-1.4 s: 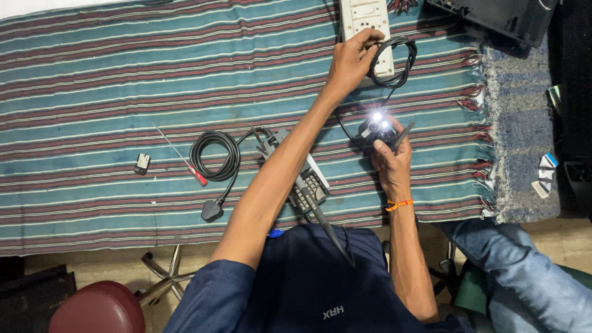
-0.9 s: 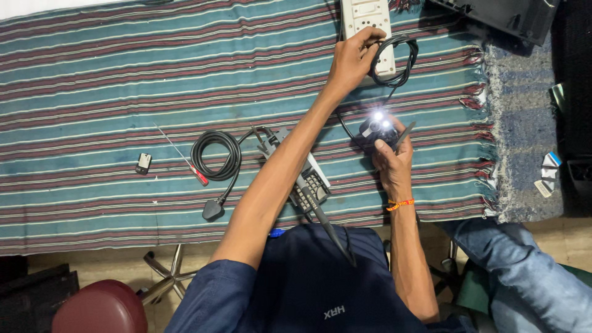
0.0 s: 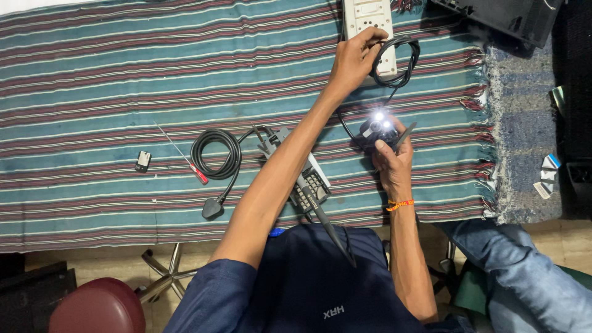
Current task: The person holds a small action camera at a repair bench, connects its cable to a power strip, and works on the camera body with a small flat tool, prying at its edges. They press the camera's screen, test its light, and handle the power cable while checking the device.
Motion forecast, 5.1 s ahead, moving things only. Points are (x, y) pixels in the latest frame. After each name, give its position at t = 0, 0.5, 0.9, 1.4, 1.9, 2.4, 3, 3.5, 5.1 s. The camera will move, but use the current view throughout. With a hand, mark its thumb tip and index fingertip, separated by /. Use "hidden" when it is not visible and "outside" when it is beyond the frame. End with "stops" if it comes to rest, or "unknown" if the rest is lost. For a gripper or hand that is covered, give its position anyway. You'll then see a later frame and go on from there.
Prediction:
small black camera: (376, 132) (376, 132) (376, 131) (375, 131) (377, 130) (377, 125) (377, 120) (379, 119) (389, 160)
coiled thin black camera cable: (395, 61) (396, 65) (397, 65) (397, 63) (395, 60) (394, 54) (397, 51) (397, 52) (347, 135)
flat metal tweezers: (404, 136) (404, 136) (404, 135) (402, 135) (404, 132) (405, 125) (406, 116) (407, 118) (441, 123)
left hand: (379, 45)/(386, 33) (384, 51)/(385, 33) (384, 54)/(386, 32) (382, 55)/(376, 41) (376, 40)/(378, 33) (381, 29)/(383, 22) (382, 35)/(384, 28) (381, 38)/(384, 32) outside
right hand: (377, 142)/(387, 117) (376, 143)/(387, 118) (376, 143)/(388, 118) (376, 142)/(387, 116) (377, 139)/(388, 114) (381, 131)/(390, 107) (382, 124)/(391, 100) (381, 124)/(392, 99) (445, 136)/(462, 124)

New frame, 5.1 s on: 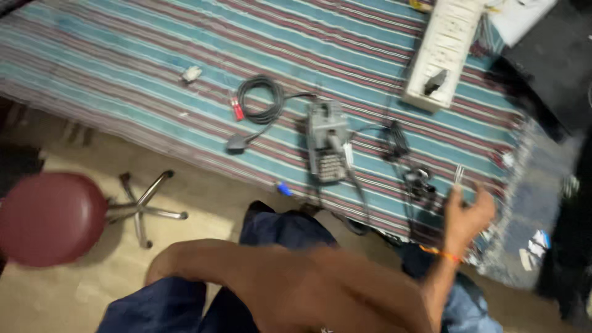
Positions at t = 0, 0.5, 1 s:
left hand: (384, 320)/(398, 321) (332, 329)/outside outside/(140, 327)
right hand: (457, 188)/(477, 185) (385, 191)/(391, 182) unknown

